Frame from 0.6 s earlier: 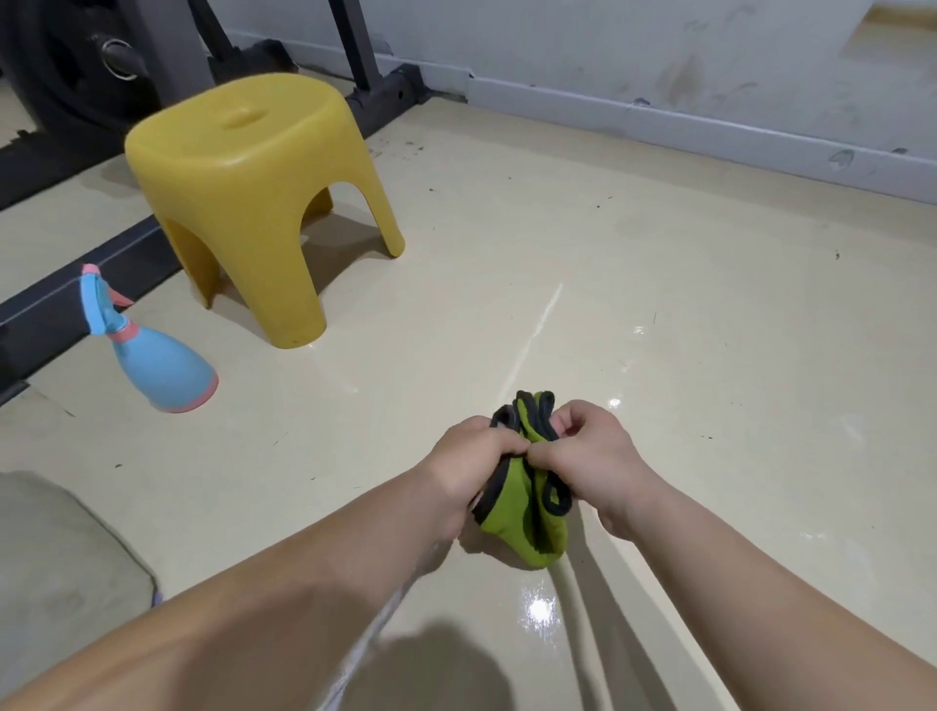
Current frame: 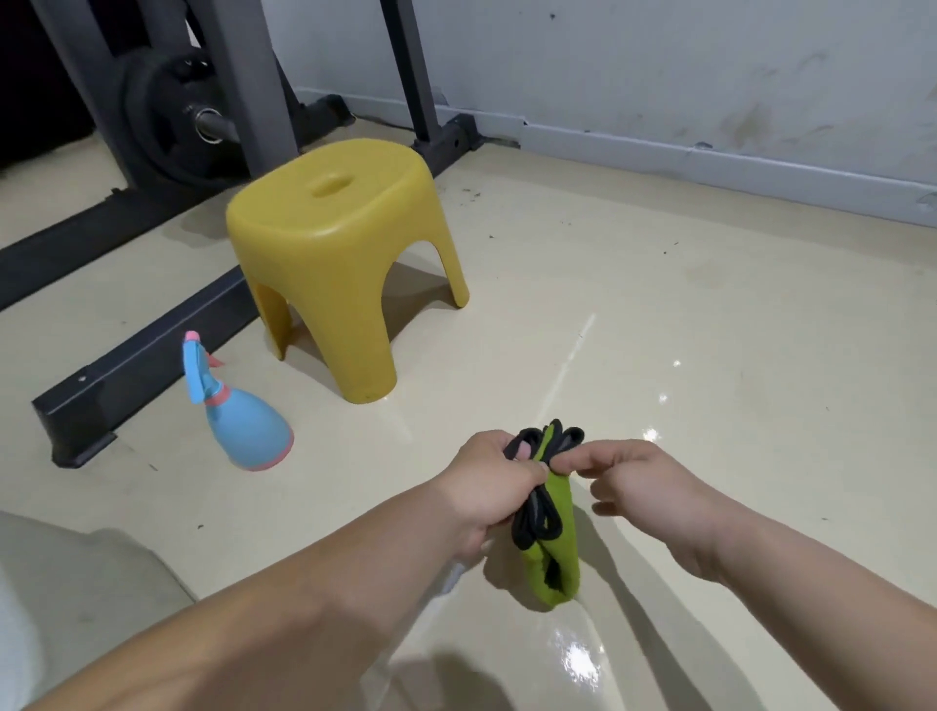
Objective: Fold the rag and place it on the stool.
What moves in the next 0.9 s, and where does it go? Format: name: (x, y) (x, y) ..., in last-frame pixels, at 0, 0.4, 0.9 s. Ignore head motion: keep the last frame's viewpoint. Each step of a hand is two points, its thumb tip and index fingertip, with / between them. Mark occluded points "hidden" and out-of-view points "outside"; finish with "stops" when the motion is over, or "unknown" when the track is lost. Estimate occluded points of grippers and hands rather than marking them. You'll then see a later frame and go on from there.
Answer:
green rag with black trim: (548, 513) (416, 217) (353, 181)
left hand: (542, 474)/(535, 464) (389, 188)/(396, 188) (320, 188)/(272, 174)
right hand: (609, 494)/(552, 472) (441, 246)/(417, 175) (399, 233)/(377, 201)

